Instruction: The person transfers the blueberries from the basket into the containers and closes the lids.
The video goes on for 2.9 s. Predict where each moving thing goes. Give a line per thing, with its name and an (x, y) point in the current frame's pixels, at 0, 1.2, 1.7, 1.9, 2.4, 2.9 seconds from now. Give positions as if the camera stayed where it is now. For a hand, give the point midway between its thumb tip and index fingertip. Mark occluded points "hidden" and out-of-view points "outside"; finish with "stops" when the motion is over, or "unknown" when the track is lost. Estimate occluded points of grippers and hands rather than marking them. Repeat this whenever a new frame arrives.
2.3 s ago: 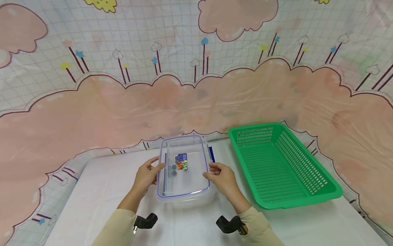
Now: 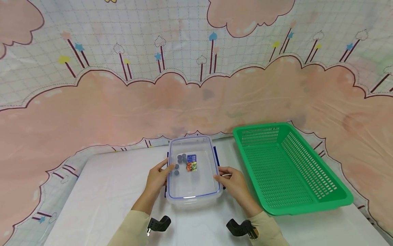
left hand: (167, 162) (160, 167) (165, 166) stops
right hand: (212, 173) (213, 164) stops

